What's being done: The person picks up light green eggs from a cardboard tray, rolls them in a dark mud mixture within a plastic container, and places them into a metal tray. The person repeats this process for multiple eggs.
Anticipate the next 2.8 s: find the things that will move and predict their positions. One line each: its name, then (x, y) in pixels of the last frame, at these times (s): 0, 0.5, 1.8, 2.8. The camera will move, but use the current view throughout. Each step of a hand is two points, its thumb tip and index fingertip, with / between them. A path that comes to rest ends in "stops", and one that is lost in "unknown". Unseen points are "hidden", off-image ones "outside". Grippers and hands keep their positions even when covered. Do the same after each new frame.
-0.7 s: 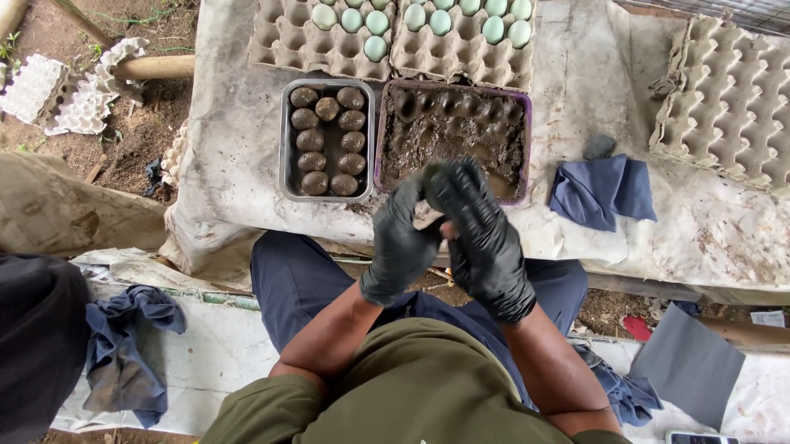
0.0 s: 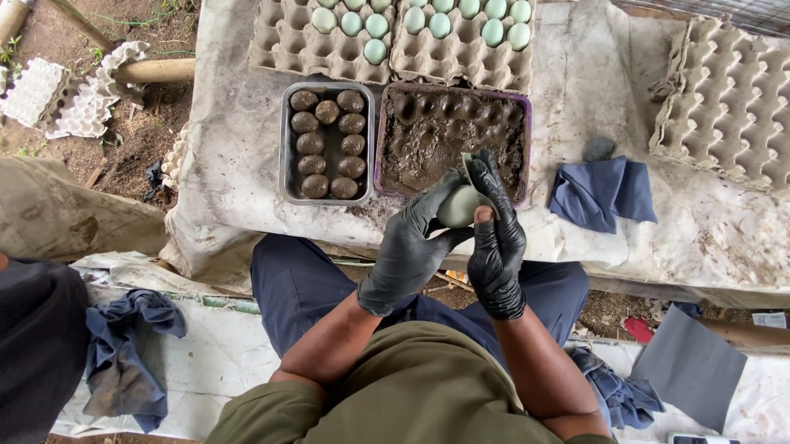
light green egg: (460, 206) (451, 209) (443, 197) (472, 182)
small piece of sandpaper: (469, 165) (451, 182) hidden hidden
left hand: (481, 233)/(462, 177) (467, 224)/(454, 182) (461, 215)/(441, 170) (485, 200)/(471, 169)
right hand: (476, 195)/(479, 165) (468, 212)/(463, 188) (455, 211)/(456, 189) (495, 175)/(481, 174)

